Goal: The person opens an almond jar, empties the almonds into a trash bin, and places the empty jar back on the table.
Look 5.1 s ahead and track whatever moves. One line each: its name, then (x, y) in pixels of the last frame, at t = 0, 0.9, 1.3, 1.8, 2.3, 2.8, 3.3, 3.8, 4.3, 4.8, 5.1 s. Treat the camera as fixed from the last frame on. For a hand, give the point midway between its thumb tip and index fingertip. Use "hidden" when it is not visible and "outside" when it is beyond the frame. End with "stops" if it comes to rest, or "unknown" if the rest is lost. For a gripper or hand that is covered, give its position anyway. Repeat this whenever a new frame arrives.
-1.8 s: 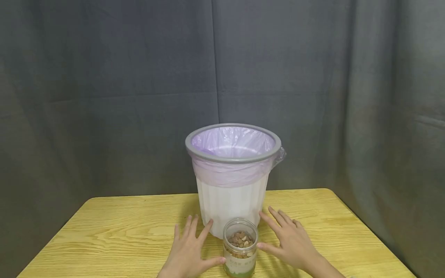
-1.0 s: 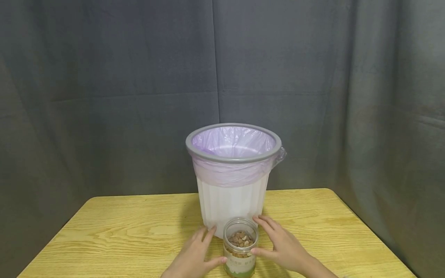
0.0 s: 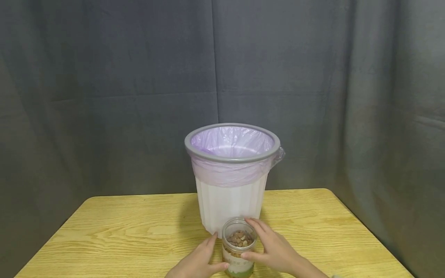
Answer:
clear plastic jar lid: (239, 233) (239, 233) (240, 233) (239, 233) (237, 234) (238, 235) (240, 235) (243, 238) (244, 240) stops
left hand: (224, 241) (231, 243) (232, 244) (233, 245) (233, 250) (234, 251) (235, 250) (236, 250) (239, 244) stops

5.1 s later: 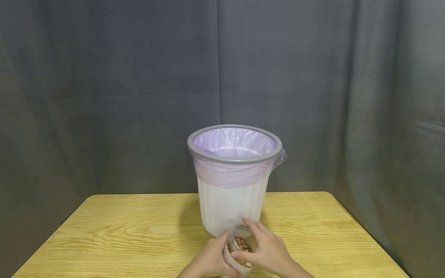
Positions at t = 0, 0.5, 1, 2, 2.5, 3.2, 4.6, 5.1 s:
clear plastic jar lid: (245, 241) (248, 243) (253, 243) (253, 248) (251, 251) (254, 249) stops
left hand: (242, 247) (243, 250) (243, 254) stops
right hand: (238, 229) (240, 230) (244, 229) (242, 236) (241, 243) (244, 242) (245, 232) (244, 236)

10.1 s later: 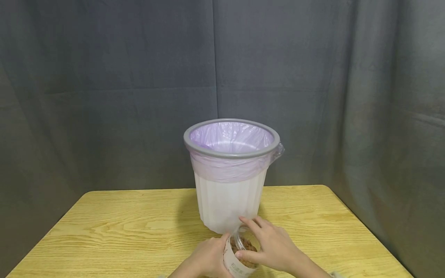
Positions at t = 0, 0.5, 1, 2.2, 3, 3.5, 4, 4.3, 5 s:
clear plastic jar lid: (250, 241) (249, 241) (247, 241) (249, 241) (250, 241) (251, 240) (253, 239) (258, 239) (266, 239)
right hand: (237, 229) (237, 232) (235, 232) (236, 232) (237, 230) (238, 228) (240, 226) (241, 227) (257, 231)

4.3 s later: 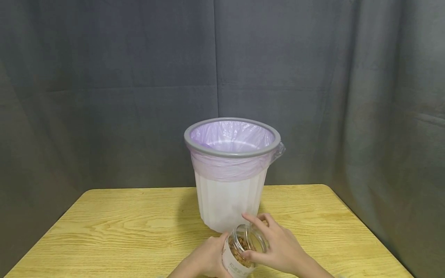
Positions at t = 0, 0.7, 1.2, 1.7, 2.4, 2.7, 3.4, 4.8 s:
clear plastic jar lid: (258, 238) (267, 239) (275, 241) (278, 247) (278, 257) (277, 263) stops
right hand: (242, 226) (257, 230) (266, 235) (273, 243) (276, 257) (277, 260) (279, 264) (283, 274)

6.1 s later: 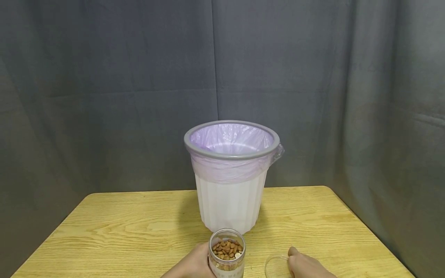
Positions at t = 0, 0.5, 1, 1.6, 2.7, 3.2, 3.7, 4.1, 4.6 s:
right hand: (284, 277) (285, 275) (279, 267) (272, 239) (271, 222) (273, 215) (272, 205) (273, 198) (274, 185)

